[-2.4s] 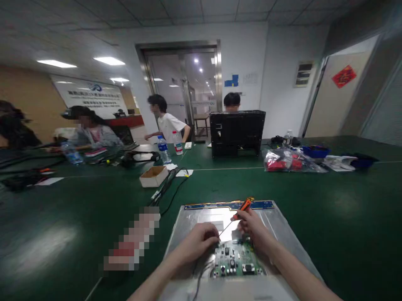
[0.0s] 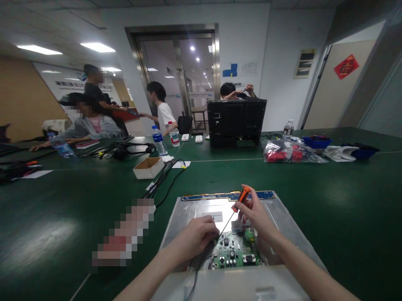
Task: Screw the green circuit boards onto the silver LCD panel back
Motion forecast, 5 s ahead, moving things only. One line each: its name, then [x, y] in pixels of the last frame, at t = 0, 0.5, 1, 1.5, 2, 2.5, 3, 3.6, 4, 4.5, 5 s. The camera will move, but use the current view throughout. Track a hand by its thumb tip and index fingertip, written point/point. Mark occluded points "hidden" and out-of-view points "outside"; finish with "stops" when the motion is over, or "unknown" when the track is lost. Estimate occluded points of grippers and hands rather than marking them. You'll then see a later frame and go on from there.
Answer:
orange and black screwdriver: [238, 204] [232, 196] [228, 203] [225, 205] [221, 209] stops
right hand: [234, 201]/[240, 188] [227, 195]/[232, 178] [223, 205]/[230, 182] [221, 209]/[226, 187] [220, 212]/[224, 189] [219, 218]/[220, 190] [217, 218]/[220, 188] [219, 216]/[223, 187] stops

